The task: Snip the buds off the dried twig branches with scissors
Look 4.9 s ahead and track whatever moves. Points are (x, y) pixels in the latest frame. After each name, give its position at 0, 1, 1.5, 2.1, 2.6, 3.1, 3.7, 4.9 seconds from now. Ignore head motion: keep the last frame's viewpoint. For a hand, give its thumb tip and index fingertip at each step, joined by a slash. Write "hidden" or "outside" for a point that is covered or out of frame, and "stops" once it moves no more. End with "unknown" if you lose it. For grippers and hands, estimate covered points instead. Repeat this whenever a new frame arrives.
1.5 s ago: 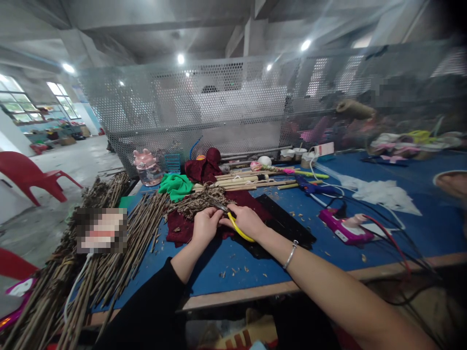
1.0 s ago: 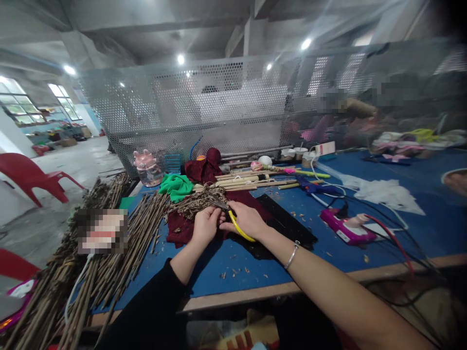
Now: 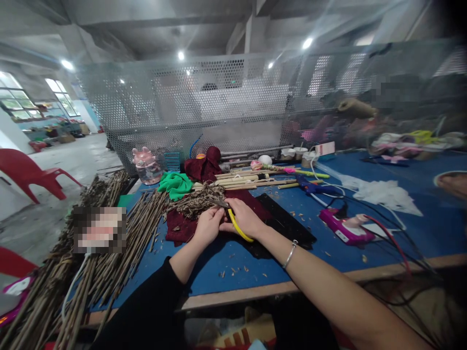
left hand: (224, 208)/(225, 219) (220, 207)/(221, 217) (219, 206)/(224, 213) (219, 205)/(225, 209) (217, 205)/(222, 210) (217, 206)/(222, 205) (218, 206)/(220, 213) (214, 204)/(214, 215)
right hand: (220, 227)/(223, 204) (221, 222)/(226, 207) (221, 221)/(223, 206) (220, 222)/(222, 209) (222, 221)/(224, 207) (221, 221)/(223, 207) (222, 221)/(225, 212) (222, 219)/(226, 214)

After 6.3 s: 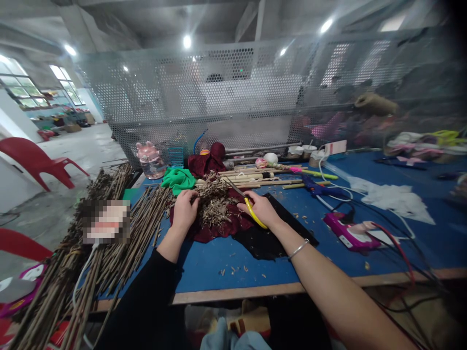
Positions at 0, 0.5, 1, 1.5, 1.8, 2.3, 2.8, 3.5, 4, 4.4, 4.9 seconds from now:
scissors with yellow and red handles: (247, 202) (248, 200) (246, 201) (242, 205) (236, 211) stops
bunch of dried twigs with buds: (212, 200) (208, 199) (208, 199) (210, 199) (206, 196) stops
left hand: (198, 199)/(200, 197) (211, 219)/(206, 222) (192, 238)/(190, 243) (207, 208)/(206, 206) (222, 202)/(220, 203) (221, 205)/(220, 204) (219, 204)/(218, 202) (218, 203)/(214, 201) (216, 204)/(208, 205) stops
right hand: (239, 205)/(242, 198) (239, 202)/(243, 195) (239, 204)/(242, 197) (233, 212)/(237, 198) (228, 218)/(231, 201) (228, 219)/(231, 204) (227, 219)/(231, 201) (226, 221)/(230, 203) (225, 221)/(230, 204) stops

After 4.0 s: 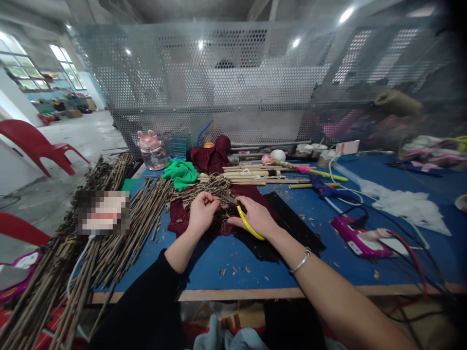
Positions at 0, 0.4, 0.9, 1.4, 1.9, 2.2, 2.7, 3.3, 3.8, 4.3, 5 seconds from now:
scissors with yellow and red handles: (239, 210) (239, 210) (239, 209) (241, 206) (250, 199) (250, 199) (249, 199) (249, 199) (247, 203) (242, 209) (242, 210)
left hand: (220, 200)/(211, 201) (219, 200)/(210, 201) (219, 200)/(210, 200) (218, 203)/(217, 201) (228, 212)/(222, 215) (229, 216)/(222, 218) (231, 218)/(228, 219) (229, 217)/(232, 218) (222, 201)/(223, 201) stops
right hand: (228, 219)/(233, 201) (229, 218)/(234, 202) (228, 219)/(233, 204) (232, 213)/(236, 203) (240, 202)/(244, 194) (239, 202)/(244, 195) (239, 203)/(243, 195) (239, 204)/(242, 195) (236, 212)/(240, 197) (232, 221)/(236, 201) (232, 223)/(235, 204)

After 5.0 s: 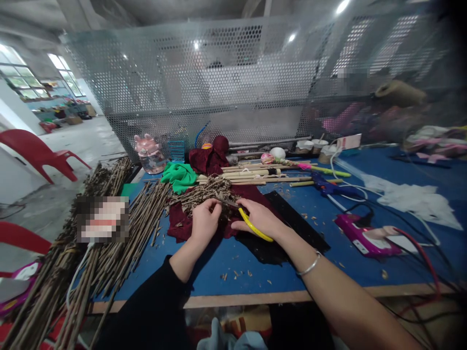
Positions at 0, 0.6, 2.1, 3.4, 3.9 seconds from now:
left hand: (218, 205)/(222, 206) (220, 205)/(223, 205) (220, 204)/(215, 202) (213, 197)/(209, 198) (221, 204)/(218, 205)
right hand: (232, 226)/(235, 206) (234, 219)/(244, 221) (237, 222)/(244, 218) (239, 228)/(242, 209) (232, 228)/(236, 208)

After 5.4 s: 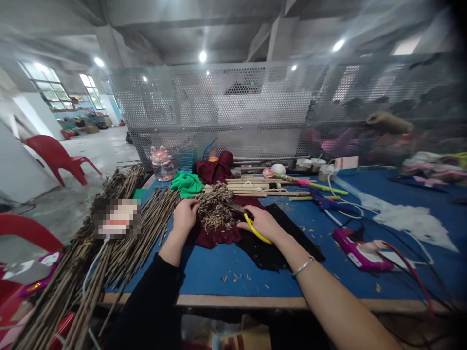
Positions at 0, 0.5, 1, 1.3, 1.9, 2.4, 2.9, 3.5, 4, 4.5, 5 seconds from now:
scissors with yellow and red handles: (247, 218) (242, 222) (242, 221) (242, 221) (243, 218) (241, 223) (241, 221) (237, 223) (245, 218) (249, 209) (251, 201)
left hand: (198, 205)/(199, 204) (198, 200)/(201, 196) (196, 198)/(197, 199) (207, 207)/(207, 203) (207, 206)/(209, 210) (201, 207)/(201, 210) (201, 205)/(203, 207) (197, 200)/(200, 199) (204, 200)/(209, 202) (226, 217)/(236, 206) (236, 219)/(237, 215)
right hand: (238, 226)/(242, 211) (234, 230)/(237, 213) (234, 229)/(237, 212) (235, 227)/(238, 212) (235, 225)/(239, 210) (233, 230)/(236, 214) (235, 226)/(237, 212) (231, 224)/(236, 216) (239, 219)/(241, 210) (238, 208)/(239, 205) (242, 197)/(243, 203)

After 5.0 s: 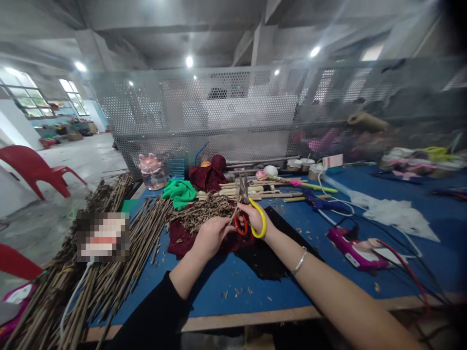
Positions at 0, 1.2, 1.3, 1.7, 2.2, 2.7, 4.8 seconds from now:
scissors with yellow and red handles: (247, 207) (236, 213) (236, 213) (241, 211) (239, 213) (237, 214) (240, 217)
left hand: (233, 228)/(233, 222) (212, 207)/(212, 212) (210, 206)/(210, 214) (213, 209)/(213, 202) (212, 210)/(215, 206) (214, 210)/(219, 213) (206, 204)/(196, 196)
right hand: (237, 203)/(239, 210) (223, 218)/(225, 212) (224, 221)/(226, 213) (230, 214)/(231, 208) (228, 216)/(229, 209) (227, 217)/(228, 211) (232, 218)/(228, 212)

